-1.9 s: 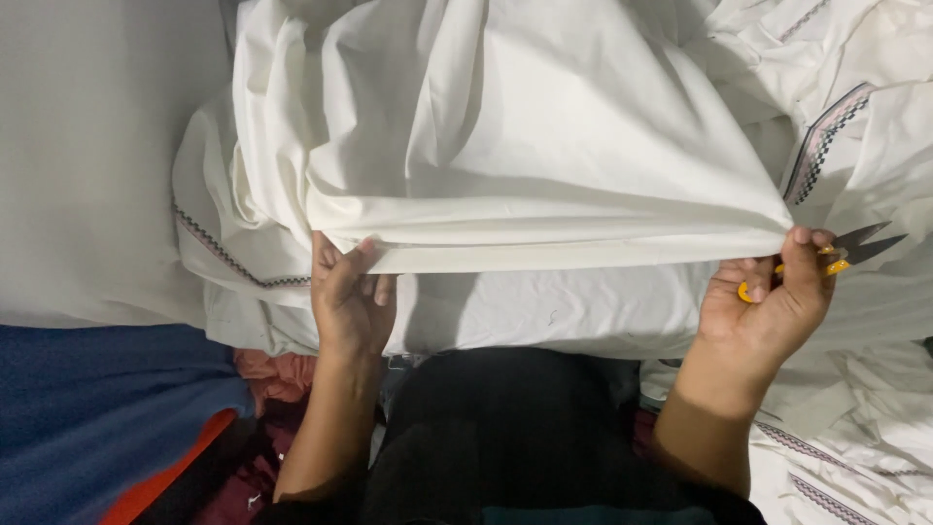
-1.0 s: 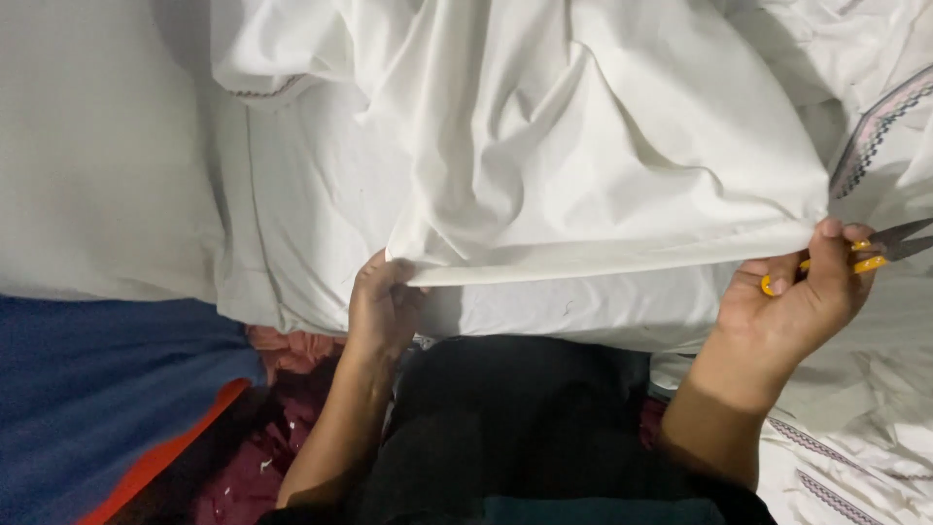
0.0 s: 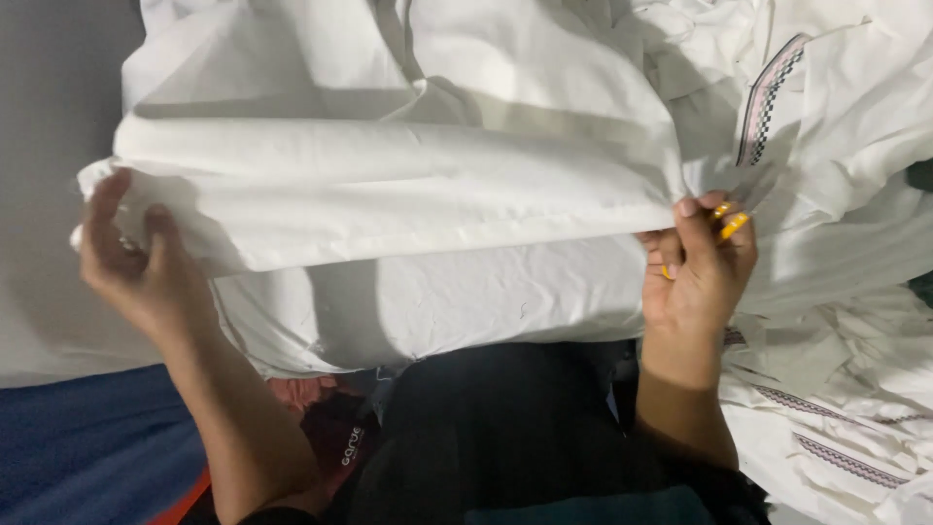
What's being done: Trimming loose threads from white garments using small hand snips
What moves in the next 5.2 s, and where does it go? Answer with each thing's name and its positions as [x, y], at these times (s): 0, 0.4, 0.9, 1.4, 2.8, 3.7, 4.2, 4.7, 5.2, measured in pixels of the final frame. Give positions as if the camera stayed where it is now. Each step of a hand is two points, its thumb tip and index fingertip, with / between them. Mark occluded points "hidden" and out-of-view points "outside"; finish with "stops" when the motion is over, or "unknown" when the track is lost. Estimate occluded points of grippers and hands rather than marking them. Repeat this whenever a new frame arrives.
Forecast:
white garment: [401, 131] [388, 153] [386, 159] [393, 160] [399, 161] stops
yellow thread snips: [726, 222] [651, 224] [644, 243] [660, 239] [660, 243] [577, 277] [562, 283] [544, 287] [527, 285]
left hand: [157, 220]/[112, 181] [358, 251]/[358, 222] [511, 238]/[510, 238] [503, 290]/[504, 293] [496, 251]/[500, 252] [510, 225]/[507, 227] [521, 224]/[517, 226] [501, 242]/[502, 242] [497, 246]/[499, 247]
right hand: [682, 206]/[701, 210] [611, 222]/[623, 219] [608, 239]/[617, 236] [624, 229]/[635, 229] [624, 235]/[634, 236] [593, 262]/[553, 264] [571, 267]/[536, 275] [554, 273]/[521, 288] [534, 274]/[509, 291]

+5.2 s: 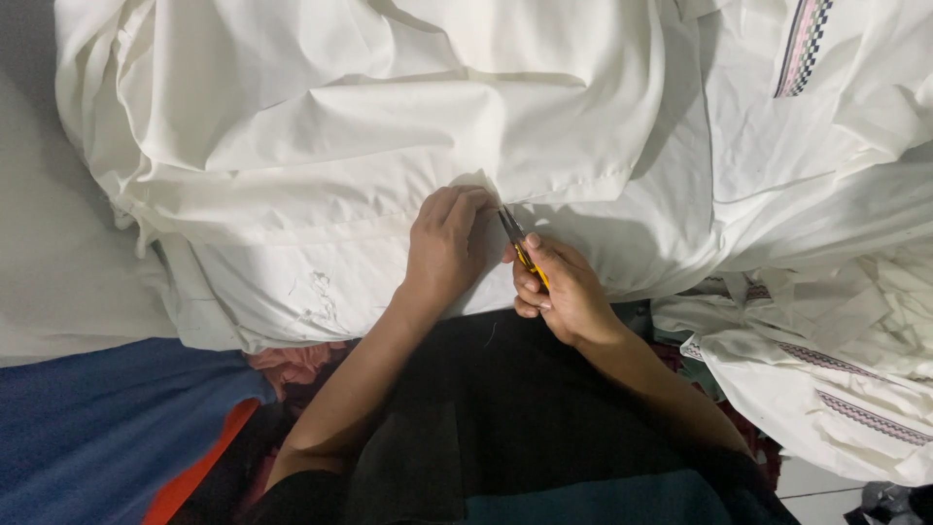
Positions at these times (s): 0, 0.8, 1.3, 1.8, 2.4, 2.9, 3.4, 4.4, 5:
white garment: [372, 114] [368, 116] [368, 109] [371, 98] [387, 120] [409, 119] [402, 122] [415, 123] [402, 121]
yellow thread snips: [523, 248] [520, 248] [583, 234] [707, 183] [786, 186] [544, 220] [659, 201] [438, 247] [396, 243]
left hand: [489, 205]/[490, 207] [488, 209]/[490, 213] [517, 264]/[505, 267] [487, 236]/[489, 199] [484, 234]/[487, 223] [275, 224]/[232, 207] [377, 247]/[340, 213] [348, 201]/[346, 201] [334, 203]/[337, 207]
right hand: [530, 235]/[504, 254] [525, 234]/[501, 255] [594, 224]/[563, 233] [649, 162]/[685, 169] [736, 161]/[765, 174] [511, 225]/[527, 202] [635, 170]/[638, 191] [434, 232]/[414, 241] [391, 223]/[380, 249]

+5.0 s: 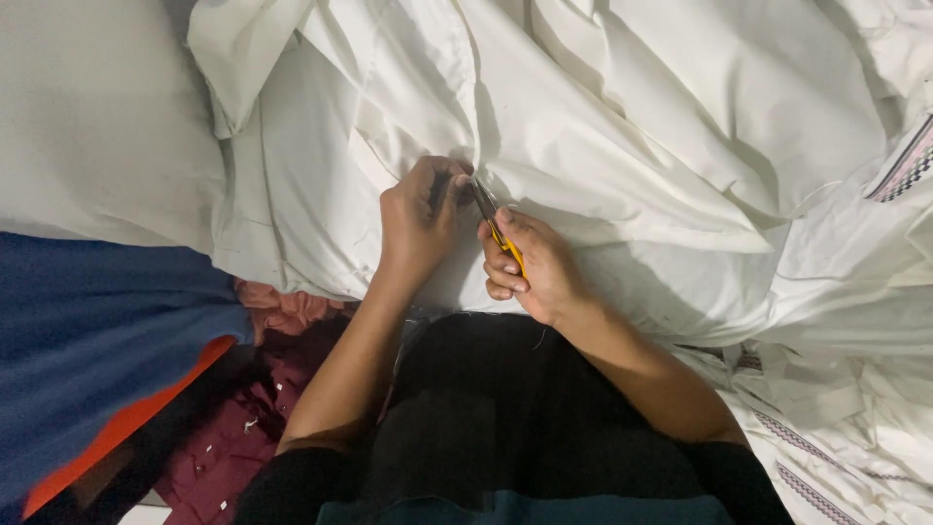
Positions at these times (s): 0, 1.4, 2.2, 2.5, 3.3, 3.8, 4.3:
left hand: [463, 174]/[463, 179] [464, 194]/[460, 202] [463, 187]/[462, 188] [461, 194]/[458, 196] [454, 198]/[455, 200] [455, 203]/[455, 204] [454, 204]/[453, 207]
right hand: [503, 209]/[479, 232] [510, 205]/[488, 227] [524, 214]/[496, 233] [501, 226]/[481, 249] [496, 221]/[478, 243] [499, 224]/[481, 247] [494, 218]/[479, 241]

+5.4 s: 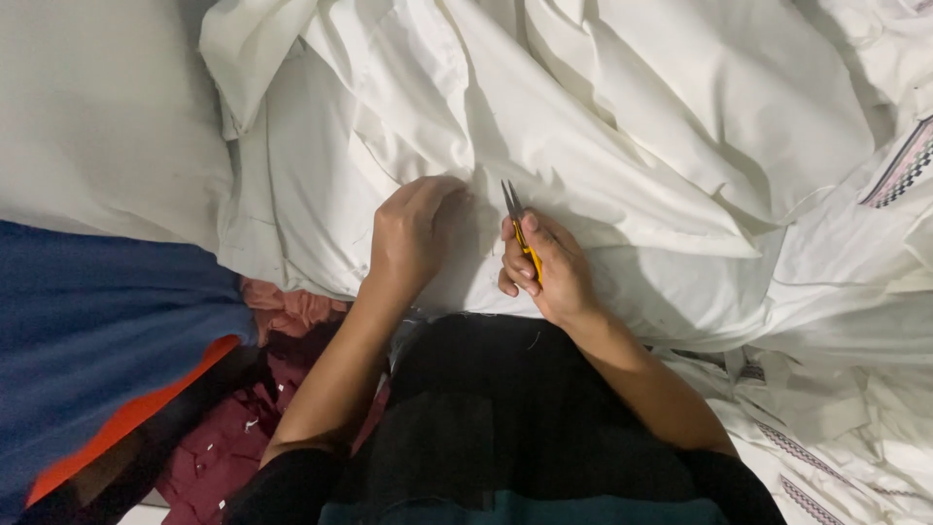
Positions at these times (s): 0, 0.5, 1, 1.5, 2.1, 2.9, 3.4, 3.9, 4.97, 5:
yellow thread snips: [522, 232] [493, 244] [488, 241] [521, 231] [499, 247] [506, 251] [496, 247] [507, 249] [489, 156] [487, 153]
left hand: [457, 192]/[465, 188] [452, 205]/[452, 207] [450, 209]/[452, 216] [455, 214]/[445, 203] [443, 198]/[447, 197] [437, 235]/[441, 242] [466, 304]/[462, 314] [461, 194]/[463, 185] [460, 202]/[432, 152] [459, 205]/[431, 153]
right hand: [531, 216]/[502, 234] [498, 230]/[480, 253] [491, 227]/[478, 249] [528, 216]/[503, 233] [505, 232]/[484, 252] [513, 235]/[489, 256] [500, 228]/[477, 251] [514, 233]/[490, 254] [452, 179]/[494, 161] [458, 174]/[492, 159]

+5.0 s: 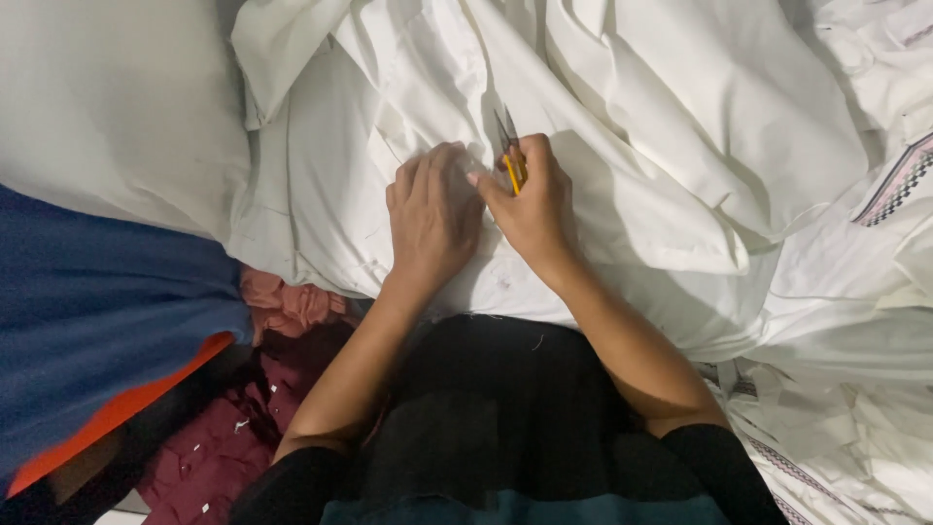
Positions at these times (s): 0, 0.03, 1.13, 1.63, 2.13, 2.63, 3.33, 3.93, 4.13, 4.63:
yellow thread snips: [509, 156] [507, 152] [552, 161] [503, 241] [499, 234] [566, 219] [553, 217] [499, 111] [547, 111] [494, 151]
left hand: [477, 200]/[456, 147] [476, 202]/[454, 149] [481, 187]/[479, 185] [469, 190]/[469, 190] [471, 193]/[472, 193] [476, 239]/[471, 256] [464, 184]/[460, 176] [459, 180]/[451, 171] [459, 179]/[456, 159] [458, 182]/[464, 161]
right hand: [472, 177]/[513, 161] [477, 172]/[511, 159] [527, 168]/[534, 171] [510, 225]/[487, 246] [502, 216]/[486, 233] [580, 211]/[548, 218] [563, 209]/[534, 213] [506, 114]/[509, 110] [521, 123]/[529, 135] [497, 158]/[504, 151]

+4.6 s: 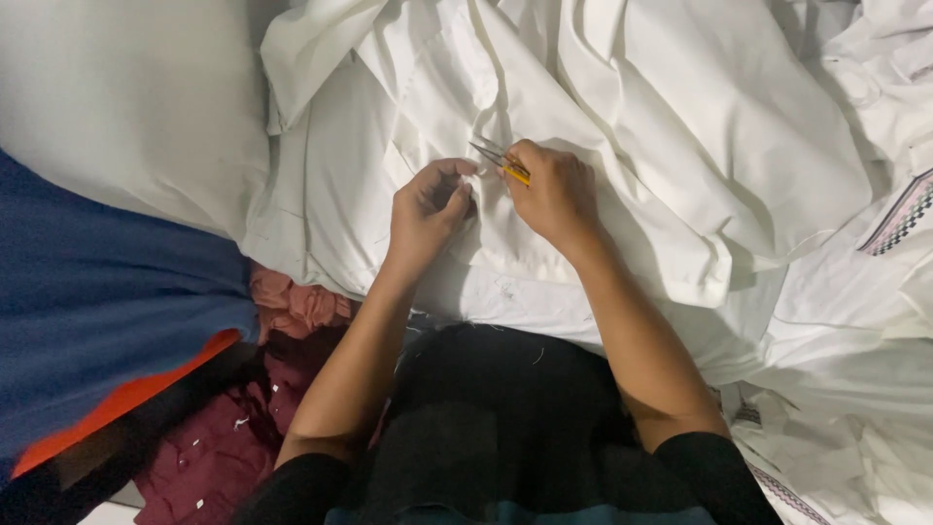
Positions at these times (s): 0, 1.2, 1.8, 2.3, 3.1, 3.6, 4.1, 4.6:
yellow thread snips: [504, 165] [503, 191] [481, 233] [482, 229] [515, 186] [515, 185] [516, 189] [510, 171]
left hand: [468, 193]/[474, 173] [451, 203]/[455, 209] [443, 206]/[448, 212] [447, 214]/[449, 223] [482, 192]/[473, 171] [476, 193]/[465, 182] [477, 199]/[462, 185] [475, 205]/[463, 176]
right hand: [507, 172]/[514, 165] [486, 200]/[492, 202] [488, 224]/[473, 245] [488, 221]/[475, 243] [497, 193]/[495, 197] [497, 195]/[493, 200] [498, 201]/[494, 201] [504, 178]/[516, 167]

